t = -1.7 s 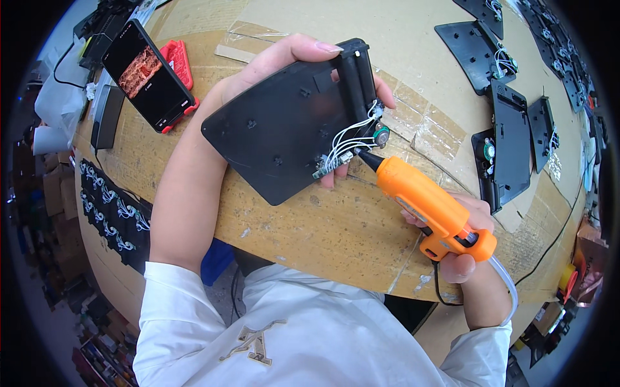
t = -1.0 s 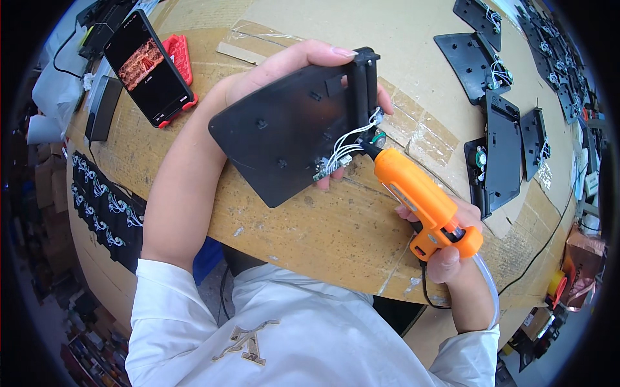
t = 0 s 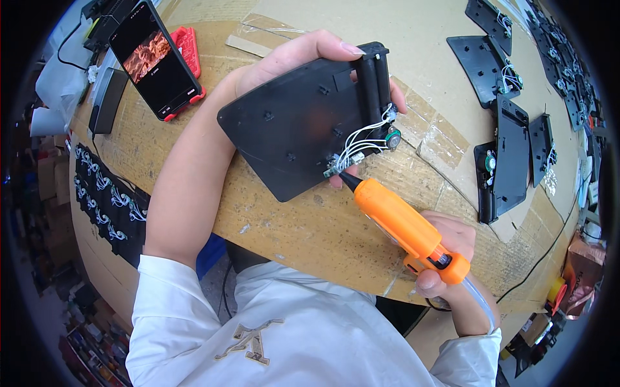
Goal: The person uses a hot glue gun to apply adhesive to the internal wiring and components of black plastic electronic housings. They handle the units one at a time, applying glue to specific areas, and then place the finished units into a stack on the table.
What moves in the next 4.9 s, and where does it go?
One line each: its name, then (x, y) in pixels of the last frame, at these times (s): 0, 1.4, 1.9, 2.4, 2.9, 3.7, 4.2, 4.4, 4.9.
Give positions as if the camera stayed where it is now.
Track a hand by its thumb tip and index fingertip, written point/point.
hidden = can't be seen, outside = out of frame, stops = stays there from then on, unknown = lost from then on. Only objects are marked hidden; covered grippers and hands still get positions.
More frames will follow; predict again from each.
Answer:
orange hot glue gun: (407, 224) (405, 224) (396, 223) (424, 219) (393, 225) stops
black plastic housing with white wires: (305, 123) (314, 121) (317, 118) (300, 89) (252, 253) (261, 281) (280, 288) (283, 292) (266, 294)
left hand: (358, 43)/(403, 109) (351, 41)/(406, 106) (348, 41)/(404, 103) (290, 0)/(382, 34) (113, 235)/(188, 78) (161, 277)/(230, 168) (177, 313)/(236, 207) (177, 312)/(248, 208) (175, 309)/(248, 243)
right hand: (399, 295)/(406, 238) (397, 284)/(408, 238) (380, 275)/(406, 244) (406, 268)/(427, 236) (372, 313)/(364, 318) (412, 314)/(429, 324) (325, 344)/(316, 355) (324, 356)/(331, 363) (329, 327)/(337, 315)

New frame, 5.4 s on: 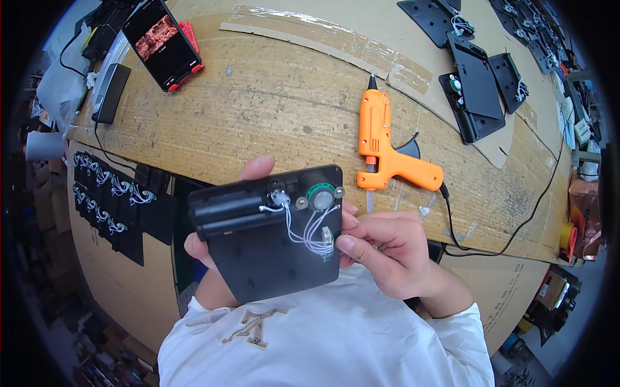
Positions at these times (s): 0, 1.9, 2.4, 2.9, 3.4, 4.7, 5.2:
black plastic housing with white wires: (271, 235) (106, 228) (127, 281) (159, 250) (139, 257) hidden hidden
left hand: (169, 239)/(260, 142) (78, 267)/(80, 188) (115, 302)/(110, 281) (136, 268)/(141, 256) (109, 238)/(108, 224) (335, 11)/(323, 17) (336, 17)/(324, 21)

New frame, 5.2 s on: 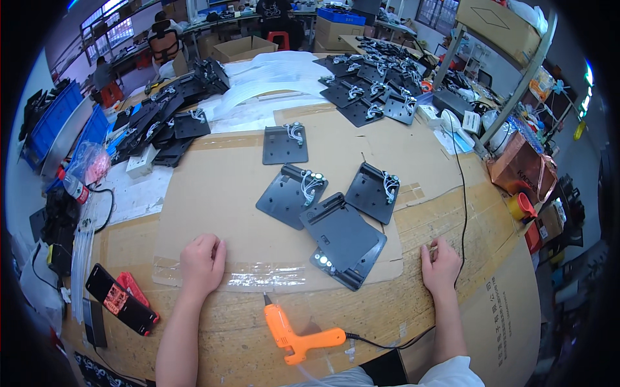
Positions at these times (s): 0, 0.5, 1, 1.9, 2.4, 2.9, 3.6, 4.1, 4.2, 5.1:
bunch of black plastic housings: (188, 125) (188, 125) (188, 125) (188, 125) (188, 125) (189, 126) (185, 121) (243, 207) (246, 223) (246, 222)
black plastic housing: hidden hidden hidden hidden hidden hidden hidden (196, 117) (196, 117) (217, 112)
left hand: (222, 244)/(216, 251) (220, 246)/(212, 256) (223, 243)/(215, 252) (233, 230)/(228, 236) (228, 230)/(222, 238) (239, 244)/(228, 244) (239, 233)/(227, 237) (243, 242)/(231, 232) (250, 239)/(235, 219) (250, 233)/(228, 201)
right hand: (425, 249)/(433, 249) (425, 253)/(434, 252) (423, 251)/(433, 251) (430, 228)/(437, 231) (170, 168)/(162, 151) (166, 146)/(155, 128) (174, 125)/(172, 124) (283, 191)/(253, 177) (297, 207)/(264, 192) (222, 127)/(224, 114)

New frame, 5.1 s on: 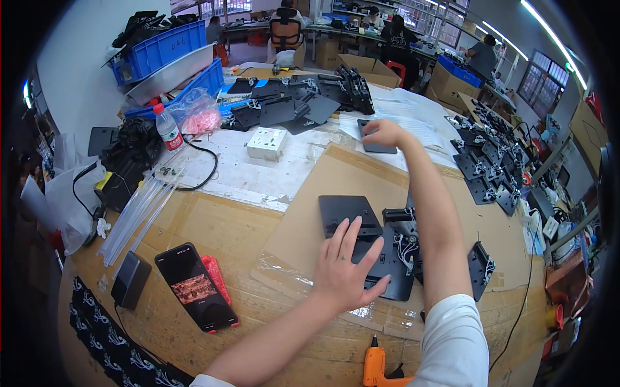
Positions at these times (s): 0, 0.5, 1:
black plastic housing: (377, 137) (364, 134) (385, 198)
left hand: (385, 275)/(381, 239) (377, 273)/(370, 240) (382, 279)/(377, 252)
right hand: (366, 150)/(367, 137) (373, 156)/(375, 131) (369, 108)/(374, 91)

